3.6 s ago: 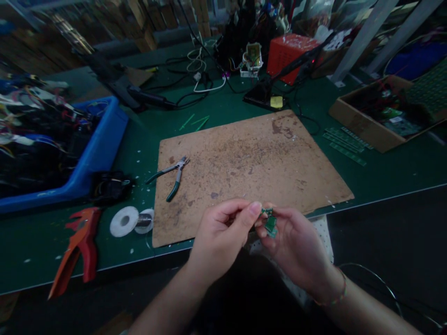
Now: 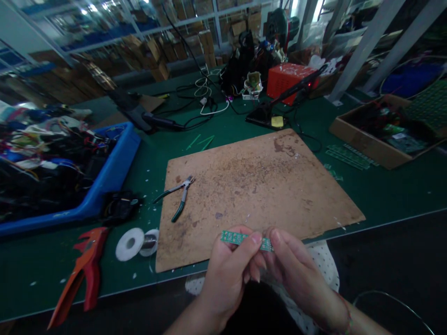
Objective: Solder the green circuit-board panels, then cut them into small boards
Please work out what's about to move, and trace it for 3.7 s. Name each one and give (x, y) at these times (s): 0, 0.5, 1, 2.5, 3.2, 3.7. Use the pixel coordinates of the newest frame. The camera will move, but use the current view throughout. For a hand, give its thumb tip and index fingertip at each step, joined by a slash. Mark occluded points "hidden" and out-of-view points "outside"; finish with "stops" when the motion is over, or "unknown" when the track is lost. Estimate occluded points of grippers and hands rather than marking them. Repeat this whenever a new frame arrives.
green circuit-board strip: (247, 242) (245, 244) (253, 239) (250, 239) (260, 239) hidden
left hand: (258, 232)/(258, 254) (259, 234)/(254, 255) (254, 226)/(259, 245) (262, 238)/(262, 257) (255, 232)/(258, 250) (267, 242)/(257, 270)
right hand: (271, 232)/(268, 262) (268, 233)/(265, 257) (275, 224)/(263, 245) (270, 244)/(265, 250) (274, 230)/(268, 250) (272, 246)/(276, 268)

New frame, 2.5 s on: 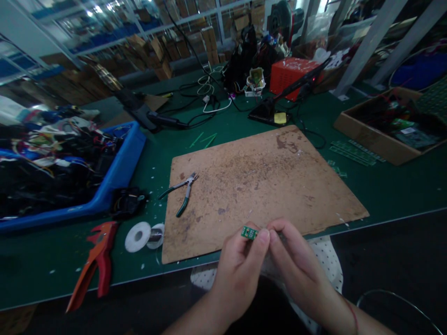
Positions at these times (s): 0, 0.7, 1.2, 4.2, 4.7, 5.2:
green circuit-board strip: (251, 234) (260, 234) hidden hidden hidden hidden
left hand: (262, 233)/(263, 251) (256, 227)/(258, 244) (267, 237)/(257, 263) outside unknown
right hand: (271, 238)/(266, 245) (275, 225)/(269, 244) (272, 240)/(276, 261) unknown

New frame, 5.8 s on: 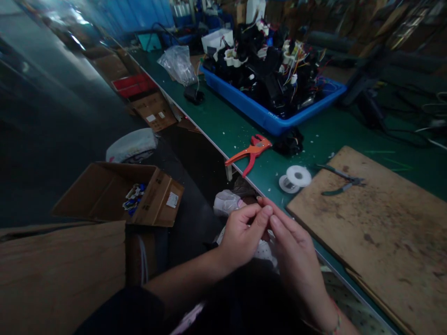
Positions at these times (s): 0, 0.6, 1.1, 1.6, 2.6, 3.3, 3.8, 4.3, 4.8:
left hand: (269, 210)/(269, 229) (292, 220)/(289, 239) (288, 222)/(287, 239) (299, 214)/(294, 233) (367, 217)/(355, 231) (380, 229)/(367, 241) (375, 237)/(356, 245) (370, 240)/(356, 250) (385, 234)/(367, 255)
right hand: (273, 220)/(267, 202) (298, 228)/(288, 211) (298, 221)/(284, 212) (299, 220)/(290, 205) (368, 223)/(354, 207) (391, 237)/(371, 217) (402, 242)/(378, 225) (406, 246)/(385, 231) (394, 245)/(373, 224)

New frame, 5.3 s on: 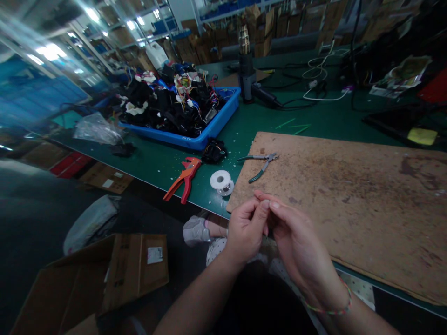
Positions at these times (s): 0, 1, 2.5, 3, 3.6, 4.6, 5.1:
left hand: (266, 203)/(265, 224) (256, 196)/(258, 219) (260, 203)/(259, 225) (258, 200)/(256, 224) (257, 207)/(257, 219) (247, 205)/(257, 197) (244, 200)/(252, 197)
right hand: (271, 203)/(260, 199) (261, 205)/(254, 191) (265, 204)/(254, 199) (259, 211)/(254, 197) (261, 205)/(251, 198) (295, 161)/(298, 167) (306, 165)/(304, 155)

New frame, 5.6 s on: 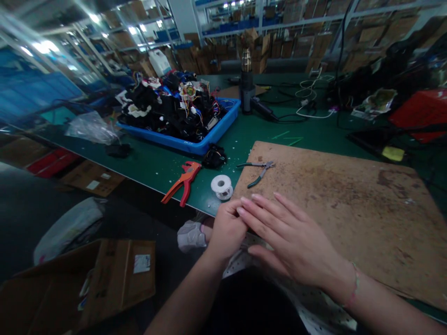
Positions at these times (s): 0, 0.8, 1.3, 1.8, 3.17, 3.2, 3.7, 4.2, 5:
left hand: (257, 205)/(257, 214) (280, 196)/(282, 165) (333, 267)/(348, 217) (357, 309)/(365, 265) (276, 226)/(283, 204) stops
right hand: (258, 247)/(244, 211) (267, 204)/(258, 176) (353, 141)/(334, 117) (324, 175)/(302, 167) (289, 202)/(276, 199) (287, 202)/(276, 197) (287, 203)/(277, 197) (286, 207)/(277, 197) (285, 208)/(276, 195)

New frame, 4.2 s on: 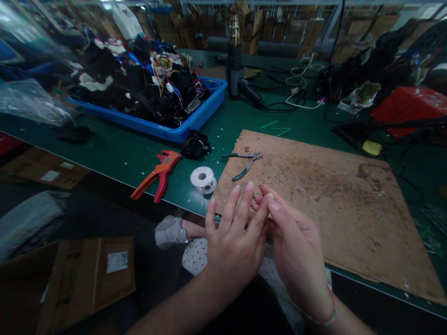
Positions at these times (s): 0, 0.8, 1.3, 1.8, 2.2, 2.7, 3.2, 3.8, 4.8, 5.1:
left hand: (263, 224)/(267, 198) (262, 226)/(268, 198) (263, 224)/(270, 199) (261, 224)/(275, 200) (260, 224)/(272, 197) (263, 227)/(281, 205) (238, 210)/(237, 179) (289, 187)/(287, 164) (261, 194)/(257, 158) (256, 202)/(258, 187)
right hand: (272, 204)/(263, 193) (271, 205)/(262, 191) (274, 204)/(262, 195) (280, 201)/(269, 199) (274, 205)/(267, 194) (287, 192)/(279, 191) (293, 191)/(271, 202) (356, 204)/(299, 196) (302, 204)/(289, 187) (266, 212)/(259, 195)

